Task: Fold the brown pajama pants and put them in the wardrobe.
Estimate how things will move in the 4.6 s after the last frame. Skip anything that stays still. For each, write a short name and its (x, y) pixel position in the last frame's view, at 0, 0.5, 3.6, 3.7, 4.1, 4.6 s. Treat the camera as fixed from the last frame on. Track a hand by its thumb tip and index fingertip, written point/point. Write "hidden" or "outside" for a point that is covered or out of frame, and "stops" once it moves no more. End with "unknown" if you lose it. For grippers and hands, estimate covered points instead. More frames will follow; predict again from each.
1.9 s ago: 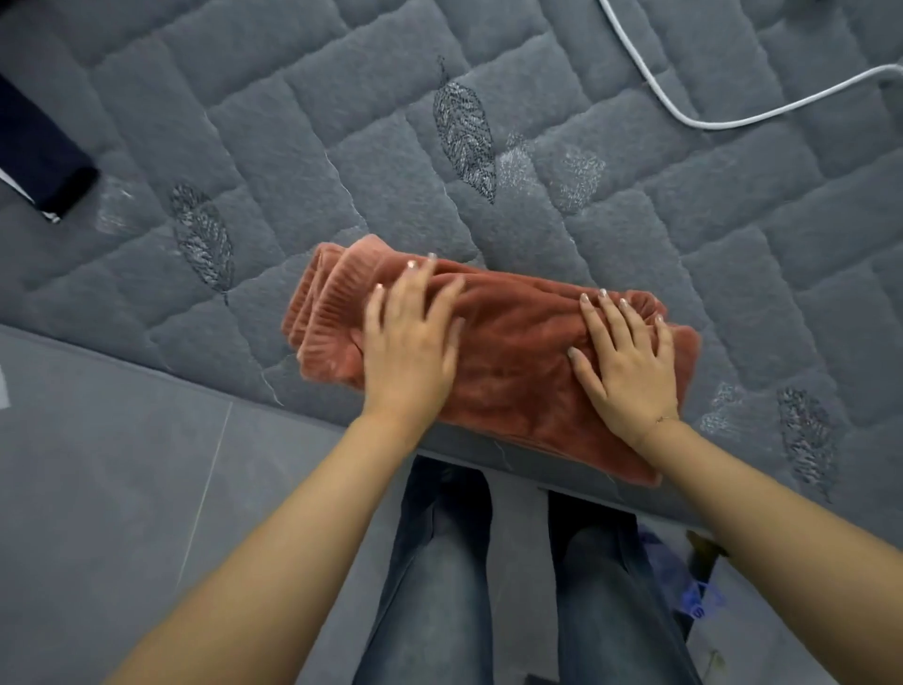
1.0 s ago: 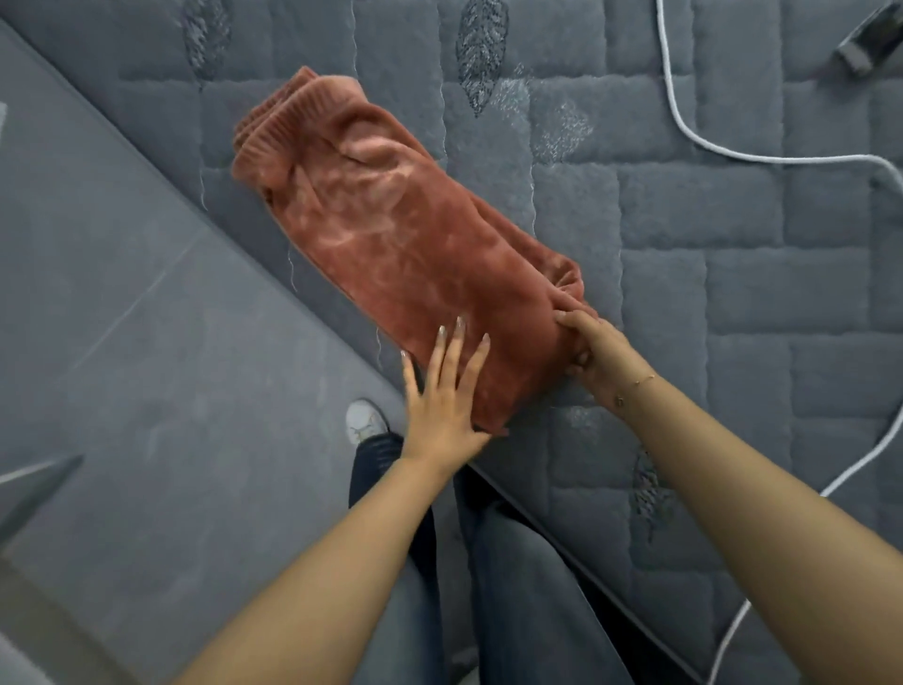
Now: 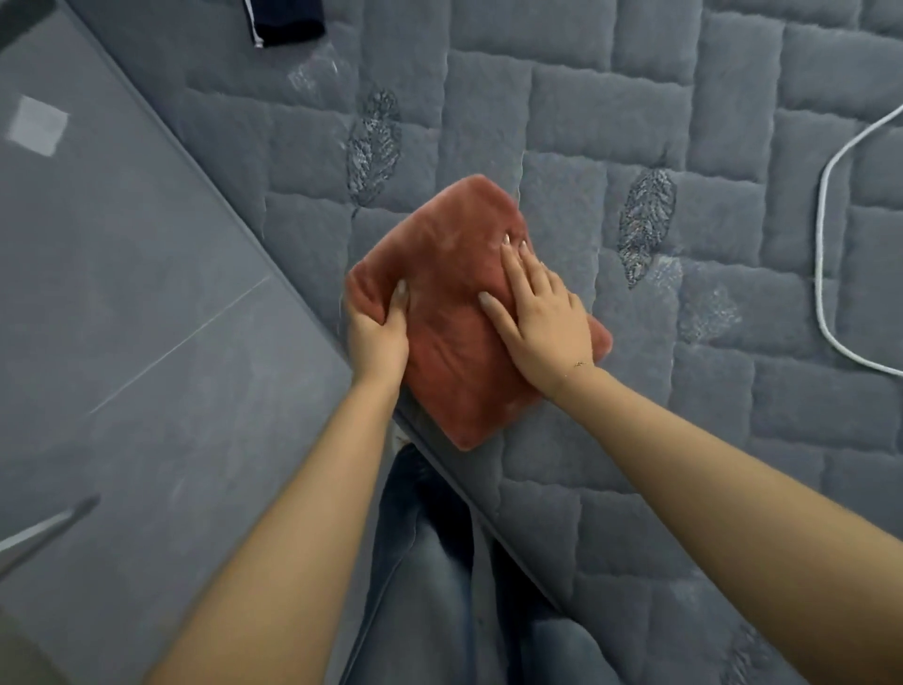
left hand: (404, 277)/(376, 276) (433, 307)/(412, 317) unknown
right hand: (484, 294)/(507, 240) (491, 278)/(509, 265) unknown

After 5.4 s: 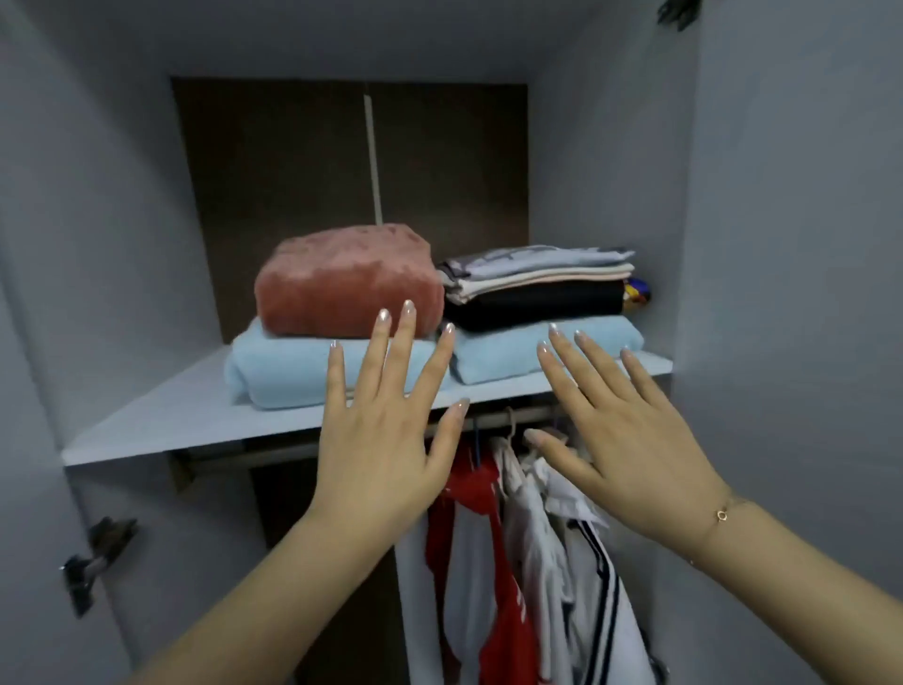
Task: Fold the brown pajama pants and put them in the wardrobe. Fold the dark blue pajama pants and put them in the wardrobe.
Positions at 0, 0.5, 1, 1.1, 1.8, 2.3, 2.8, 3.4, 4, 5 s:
left hand: (457, 402)/(443, 328) outside unknown

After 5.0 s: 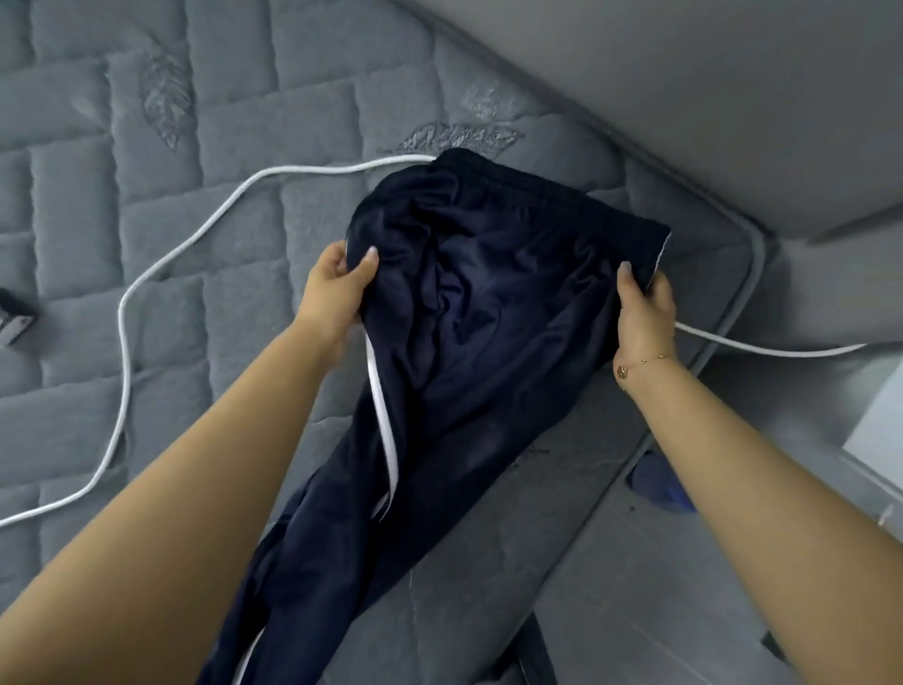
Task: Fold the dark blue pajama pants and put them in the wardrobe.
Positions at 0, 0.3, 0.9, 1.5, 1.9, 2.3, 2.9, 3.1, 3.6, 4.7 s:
dark blue pants with white stripes: (444, 381) (441, 400) (300, 624) (285, 558) (238, 578) (196, 622) (128, 662) (102, 646) (154, 616) (187, 615)
left hand: (376, 244)/(375, 243) (347, 452)/(324, 432) outside outside outside outside outside outside outside outside
right hand: (623, 262)/(624, 255) (538, 403)/(569, 384) outside (248, 660)/(240, 636) (246, 593)/(218, 579) (155, 624)/(152, 610) (44, 587)/(59, 575) (13, 544)/(26, 522) outside outside

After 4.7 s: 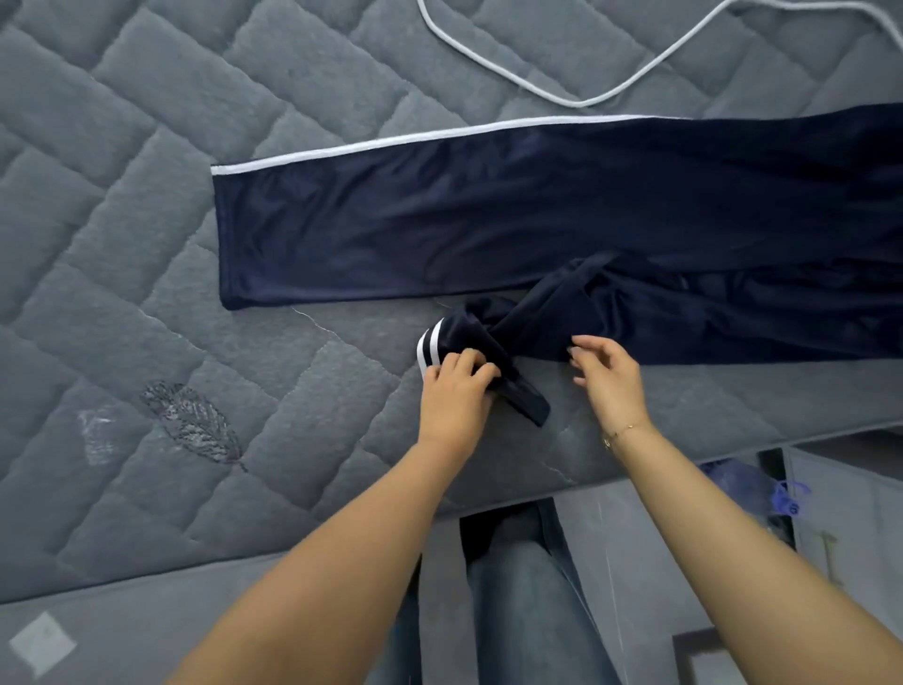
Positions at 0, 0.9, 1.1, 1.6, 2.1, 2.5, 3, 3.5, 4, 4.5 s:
dark blue pants with white stripes: (593, 247) (542, 257) (537, 228) (518, 198) (581, 189) (662, 217) (695, 218) (712, 219) (794, 194) (739, 204)
left hand: (492, 387)/(495, 369) (285, 360)/(291, 371) (218, 298)/(228, 307) (223, 232)/(218, 235) (301, 212)/(273, 174) (626, 216)/(618, 182) (763, 321)/(773, 263) (792, 340)/(784, 347) (872, 219)/(831, 215) (762, 147)/(750, 124)
right hand: (576, 350)/(571, 337) (461, 307)/(476, 304) (457, 230)/(473, 234) (412, 167)/(414, 156) (488, 185)/(484, 147) (741, 222)/(730, 193) (891, 350)/(860, 298) outside outside outside

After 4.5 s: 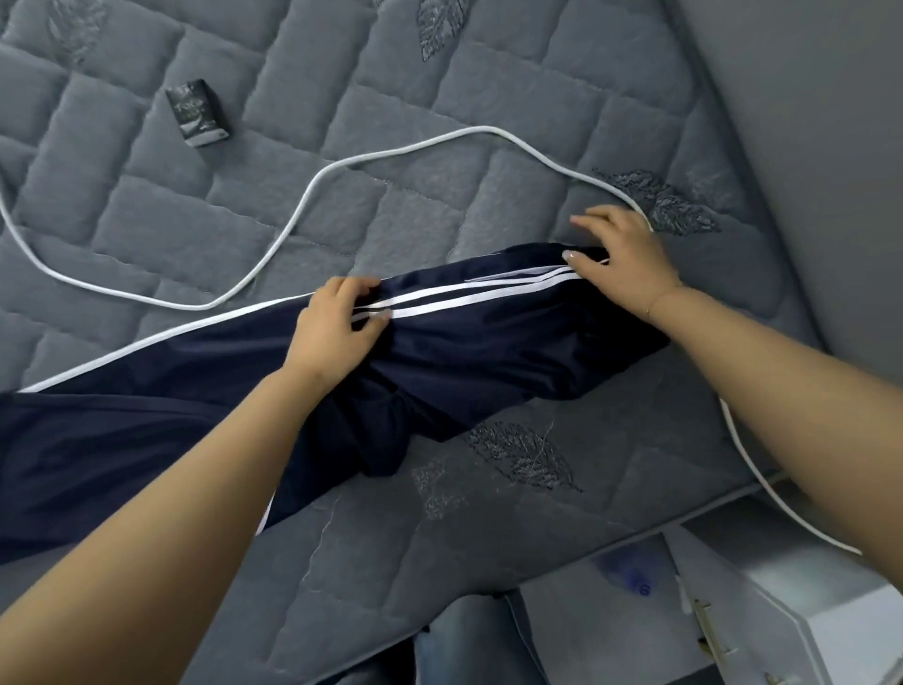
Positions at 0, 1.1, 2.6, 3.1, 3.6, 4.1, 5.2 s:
dark blue pants with white stripes: (381, 374) (380, 351) (206, 439) (122, 446) (121, 446) (160, 449) (123, 472)
left hand: (383, 316)/(376, 289) (385, 284)/(371, 266) outside outside outside outside outside
right hand: (569, 252)/(574, 224) (579, 214)/(574, 183) (131, 408)/(159, 372) (78, 376)/(101, 365) (82, 486)/(68, 440) (95, 480)/(86, 462) (152, 372)/(164, 363)

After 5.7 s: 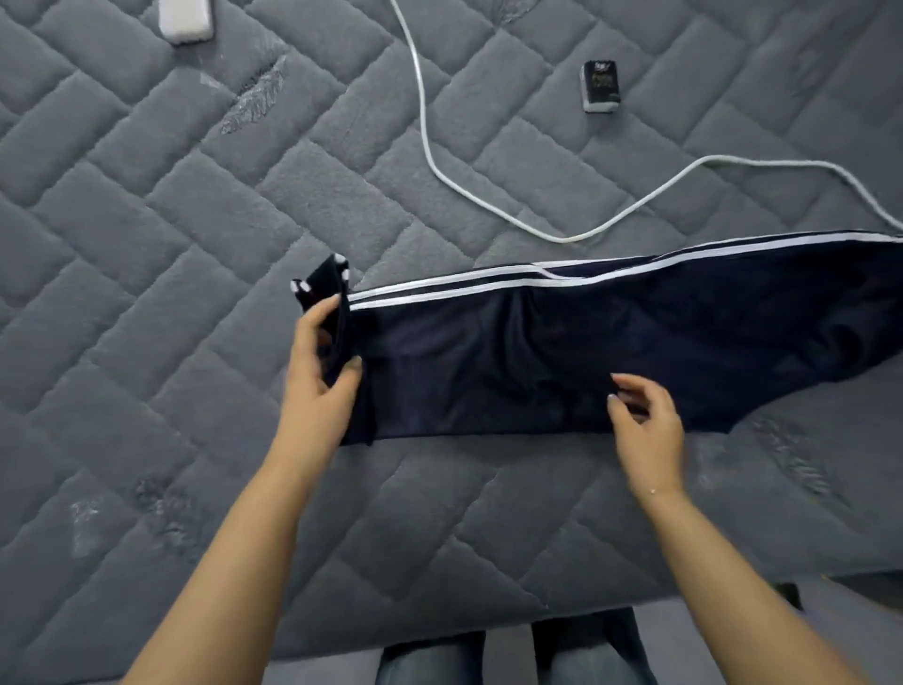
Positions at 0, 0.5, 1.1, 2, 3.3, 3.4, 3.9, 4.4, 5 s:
dark blue pants with white stripes: (600, 339) (661, 339) (669, 347) (742, 311) (701, 311) (668, 329) (629, 335) (636, 334) (675, 385)
left hand: (359, 361)/(334, 292) (576, 370)/(605, 318) (573, 365)/(599, 318) (784, 336)/(782, 302) (571, 301)/(599, 310) (575, 303)/(591, 316) (576, 330)/(548, 309) (636, 394)/(598, 433) (622, 427)/(600, 422)
right hand: (612, 399)/(614, 377) (717, 428)/(745, 413) (725, 424)/(716, 445) (891, 317)/(805, 314) (698, 371)/(689, 315) (643, 411)/(626, 358) (660, 368)/(665, 321) (663, 302)/(648, 235) (674, 335)/(664, 346)

